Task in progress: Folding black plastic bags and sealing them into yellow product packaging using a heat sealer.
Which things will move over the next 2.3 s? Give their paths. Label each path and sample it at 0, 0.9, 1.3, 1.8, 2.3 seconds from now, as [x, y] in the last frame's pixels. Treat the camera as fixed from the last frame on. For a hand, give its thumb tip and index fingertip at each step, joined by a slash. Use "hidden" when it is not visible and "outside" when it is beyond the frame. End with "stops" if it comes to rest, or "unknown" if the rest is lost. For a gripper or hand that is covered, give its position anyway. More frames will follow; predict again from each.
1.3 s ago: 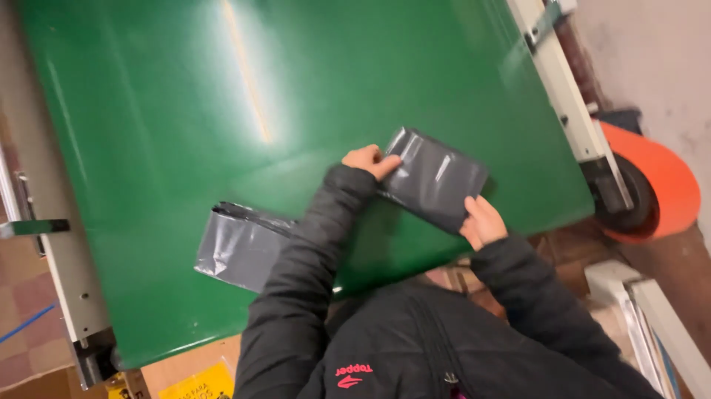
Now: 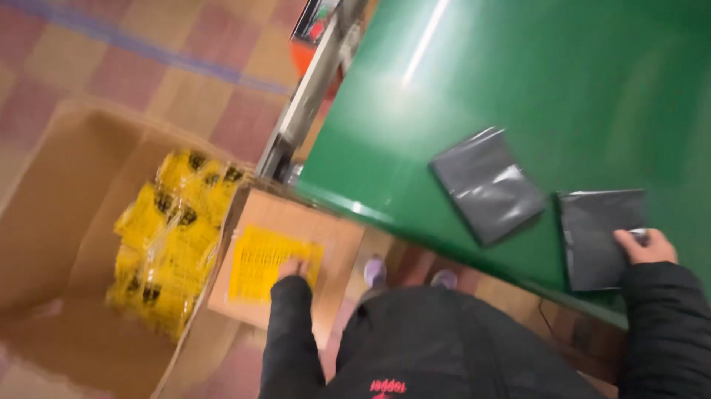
folded black plastic bags: [601, 239] [614, 285] [572, 261] [572, 250] [562, 248]
yellow printed packaging sleeve: [273, 266] [595, 163] [602, 158] [608, 164] [599, 165]
left hand: [311, 256]/[306, 258] [588, 215]/[584, 207] [613, 222]/[612, 211] [562, 204]/[555, 193] [534, 203]/[538, 195]
right hand: [617, 232]/[634, 239] [651, 300]/[642, 282] [595, 257]/[600, 254] [616, 219]/[605, 222] [608, 218]/[601, 223]

